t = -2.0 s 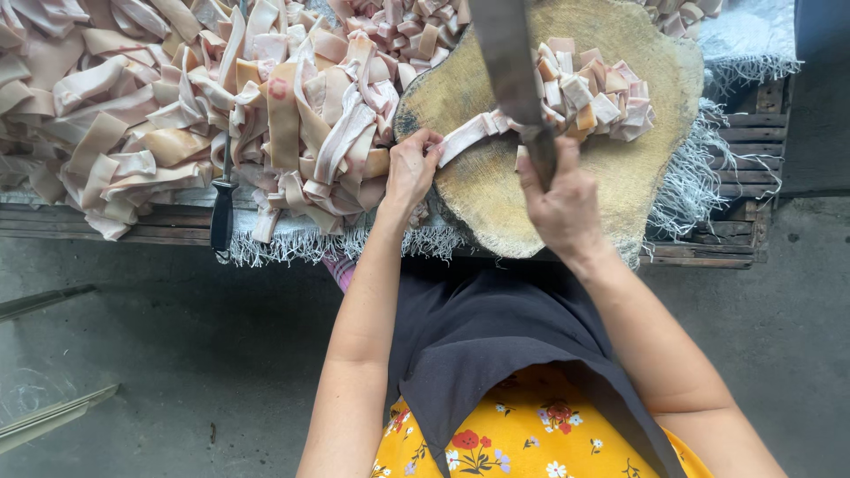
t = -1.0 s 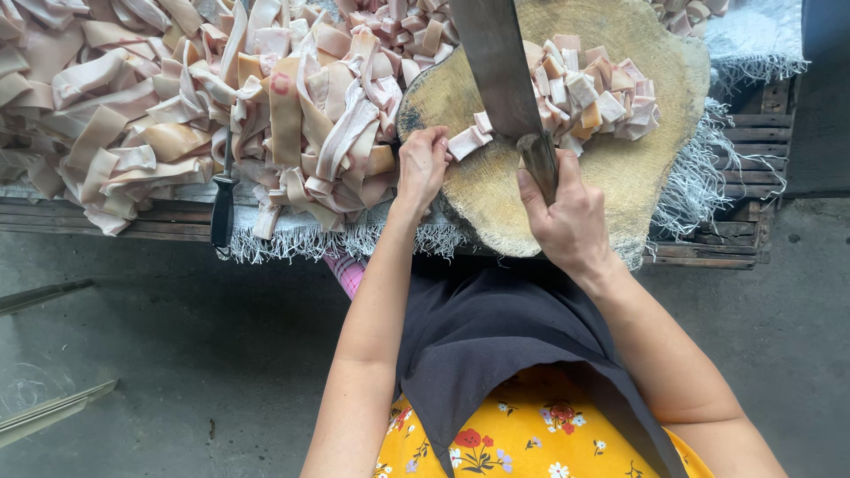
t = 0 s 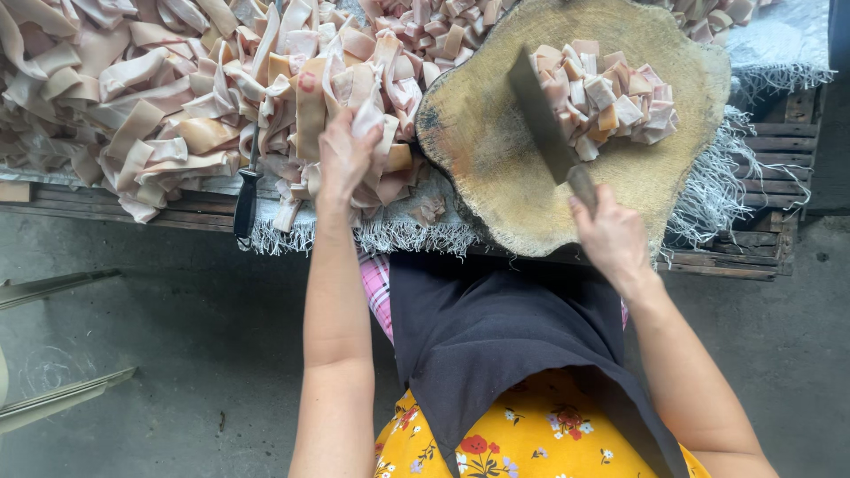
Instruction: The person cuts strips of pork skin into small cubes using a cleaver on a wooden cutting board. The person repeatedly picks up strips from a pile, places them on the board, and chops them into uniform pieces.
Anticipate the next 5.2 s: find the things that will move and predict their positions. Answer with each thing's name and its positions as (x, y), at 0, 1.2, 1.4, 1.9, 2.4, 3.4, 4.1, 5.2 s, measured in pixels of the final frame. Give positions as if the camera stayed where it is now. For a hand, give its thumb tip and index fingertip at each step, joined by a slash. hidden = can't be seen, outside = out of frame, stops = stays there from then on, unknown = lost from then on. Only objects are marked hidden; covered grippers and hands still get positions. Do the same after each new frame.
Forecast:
cleaver: (547, 126) (515, 108) (564, 82) (529, 103) (504, 114) (491, 126) (474, 161) (572, 85)
pale pork skin strip: (364, 112) (476, 152) (483, 151) (481, 152) (481, 152) (488, 154) hidden hidden
long pork skin strip: (344, 107) (344, 107) (344, 107) (344, 107) (344, 107) (344, 107) (343, 113) (483, 146)
left hand: (381, 122)/(365, 107) (450, 171)/(442, 164) (460, 162)/(452, 154) (465, 153)/(459, 148) (467, 158)/(462, 154) (469, 149)/(464, 138) (367, 132)/(324, 115) (443, 162)/(442, 159)
right hand: (573, 199)/(594, 197) (545, 184)/(568, 174) (579, 167)/(598, 160) (560, 185)/(578, 176) (538, 191)/(556, 184) (524, 201)/(547, 188) (517, 227)/(531, 221) (589, 184)/(602, 181)

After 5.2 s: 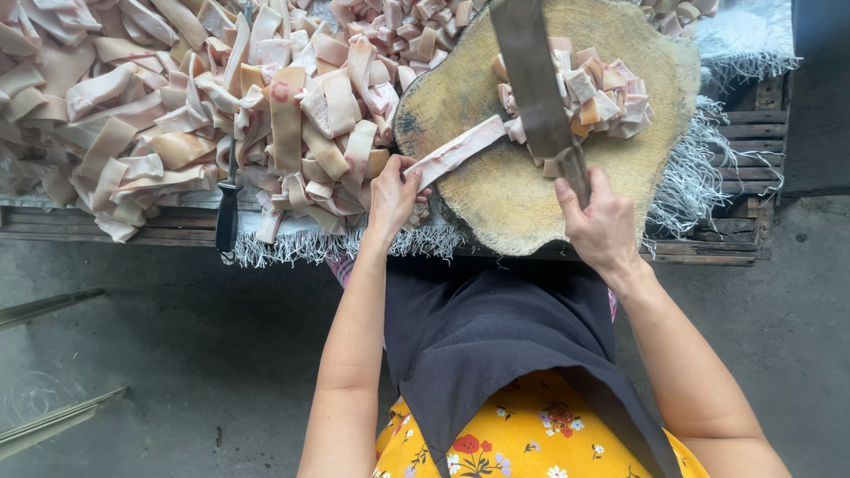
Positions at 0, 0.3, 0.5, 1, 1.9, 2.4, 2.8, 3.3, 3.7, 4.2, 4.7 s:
cleaver: (537, 86) (496, 101) (503, 100) (485, 110) (485, 91) (504, 86) (476, 105) (463, 128) (458, 176) (568, 99) (521, 103)
pinkish pork skin strip: (360, 69) (360, 69) (360, 69) (360, 69) (360, 69) (360, 69) (360, 69) (360, 69) (360, 69) (368, 67) (472, 143)
heap of pork skin cubes: (591, 96) (591, 96) (591, 96) (591, 96) (591, 96) (591, 96) (591, 96) (591, 96) (591, 96) (615, 75) (570, 84)
left hand: (418, 168)/(417, 165) (413, 174)/(409, 170) (413, 173)/(410, 170) (415, 174)/(414, 171) (438, 166)/(436, 164) (447, 160)/(447, 159) (442, 160)/(444, 156) (442, 163)/(436, 158) (351, 113)/(339, 104) (368, 69)/(374, 69) (449, 147)/(443, 150)
right hand: (560, 182)/(573, 179) (521, 180)/(541, 170) (536, 176)/(552, 169) (522, 183)/(539, 179) (507, 183)/(523, 171) (524, 182)/(538, 170) (520, 196)/(536, 187) (507, 203)/(522, 195) (512, 242)/(525, 233) (585, 177)/(605, 174) (552, 184)/(568, 174)

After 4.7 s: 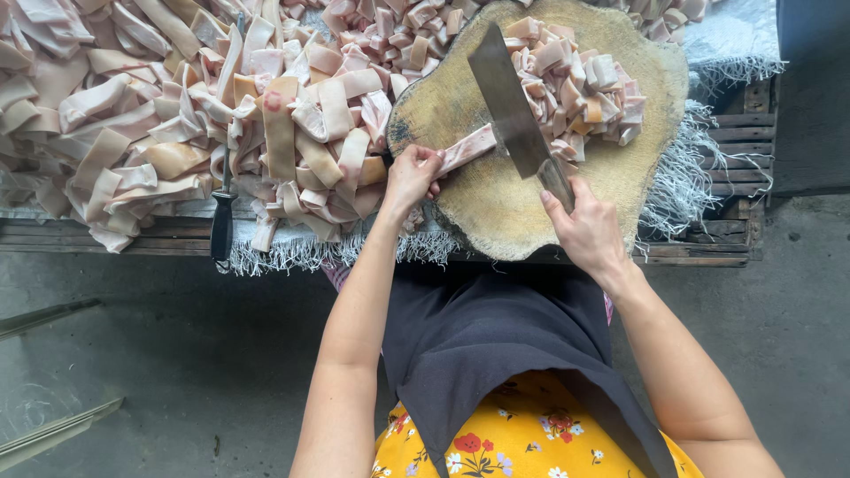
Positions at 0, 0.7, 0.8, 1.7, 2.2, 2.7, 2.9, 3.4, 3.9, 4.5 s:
cleaver: (513, 109) (507, 79) (510, 79) (465, 109) (446, 135) (441, 156) (487, 141) (530, 119) (525, 70) (512, 67)
pinkish pork skin strip: (465, 149) (453, 157) (455, 157) (451, 166) (440, 170) hidden hidden hidden hidden hidden
white pork skin strip: (352, 157) (352, 157) (352, 157) (352, 157) (352, 157) (352, 157) (345, 154) (440, 127) (459, 151) (454, 152)
left hand: (442, 153)/(436, 156) (434, 167)/(427, 162) (436, 166)/(429, 163) (441, 168)/(438, 161) (440, 171)/(436, 163) (361, 181)/(341, 161) (352, 181)/(332, 161) (423, 142)/(433, 145) (425, 163)/(421, 156) (427, 164)/(424, 161)
right hand: (544, 189)/(560, 179) (532, 174)/(549, 161) (520, 174)/(538, 164) (506, 197)/(523, 188) (490, 202)/(508, 201) (490, 231)/(507, 218) (526, 213)/(544, 207) (553, 199)/(573, 197) (542, 176)/(560, 167) (527, 167)/(543, 156)

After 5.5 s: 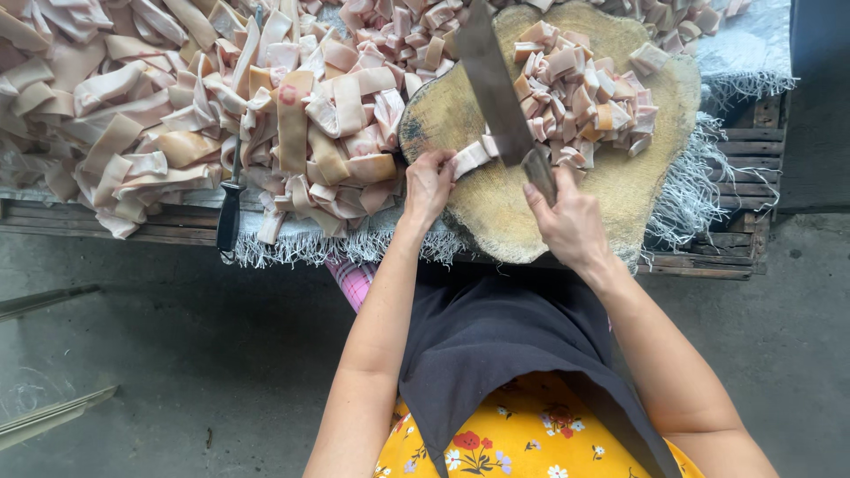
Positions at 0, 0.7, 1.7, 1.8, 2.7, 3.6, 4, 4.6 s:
cleaver: (499, 93) (490, 96) (533, 131) (537, 129) stops
wide pork skin strip: (348, 104) (348, 104) (332, 102) (364, 83) (484, 155) (472, 155) stops
left hand: (452, 158)/(453, 151) (439, 167)/(435, 151) (358, 102)/(345, 90) (372, 95)/(367, 78) (445, 150)/(435, 143) (436, 177)/(434, 163) (438, 174)/(432, 156) (436, 163)/(422, 148)
right hand: (528, 187)/(545, 179) (520, 187)/(530, 185) (557, 207)/(581, 203) stops

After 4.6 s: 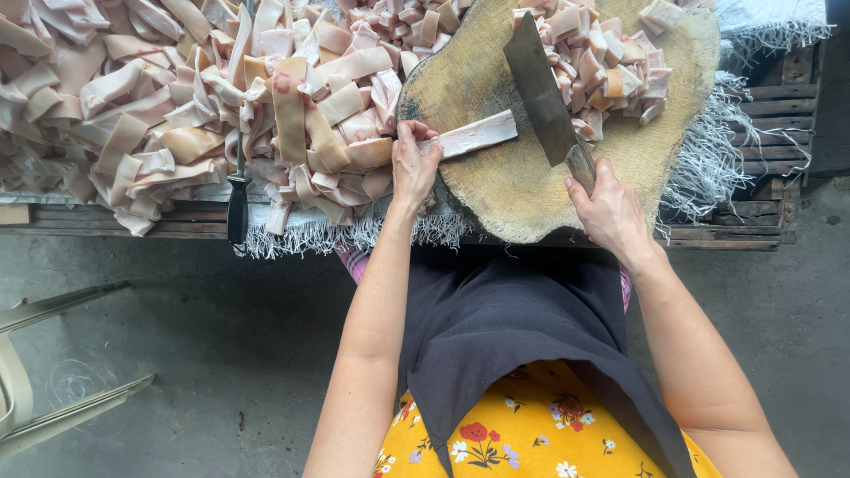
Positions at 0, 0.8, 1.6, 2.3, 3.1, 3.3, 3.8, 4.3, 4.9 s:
cleaver: (543, 97) (545, 94) (541, 95) (547, 93) (546, 94) (550, 94) (783, 152) outside (650, 103)
left hand: (437, 145)/(423, 130) (445, 144)/(433, 135) (434, 128)/(432, 128) (408, 138)/(413, 128) (442, 139)/(442, 122) (441, 128)/(441, 116) (670, 134)/(692, 115) (755, 121)/(770, 151) (426, 129)/(403, 95)
right hand: (568, 178)/(592, 172) (570, 178)/(594, 171) (568, 178)/(592, 170) (570, 176)/(591, 172) (571, 179)/(593, 176) (575, 181)/(593, 175) (717, 256)/(715, 264) (792, 272)/(781, 282) (649, 218)/(656, 211)

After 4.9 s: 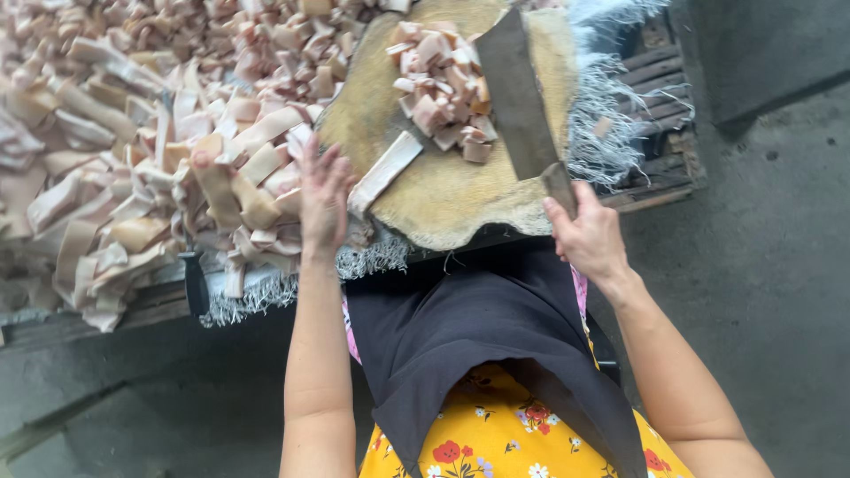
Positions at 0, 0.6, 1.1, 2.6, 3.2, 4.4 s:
cleaver: (518, 104) (402, 135) (409, 128) (399, 98) (391, 98) (396, 125)
left hand: (342, 168)/(317, 142) (361, 211)/(364, 208) (346, 197)/(347, 191) (367, 181)/(363, 180) (371, 175)/(369, 172) (398, 177)/(383, 163)
right hand: (546, 202)/(555, 195) (450, 187)/(468, 173) (453, 176)/(470, 162) (448, 174)/(466, 163) (438, 176)/(455, 162) (445, 192)/(460, 185)

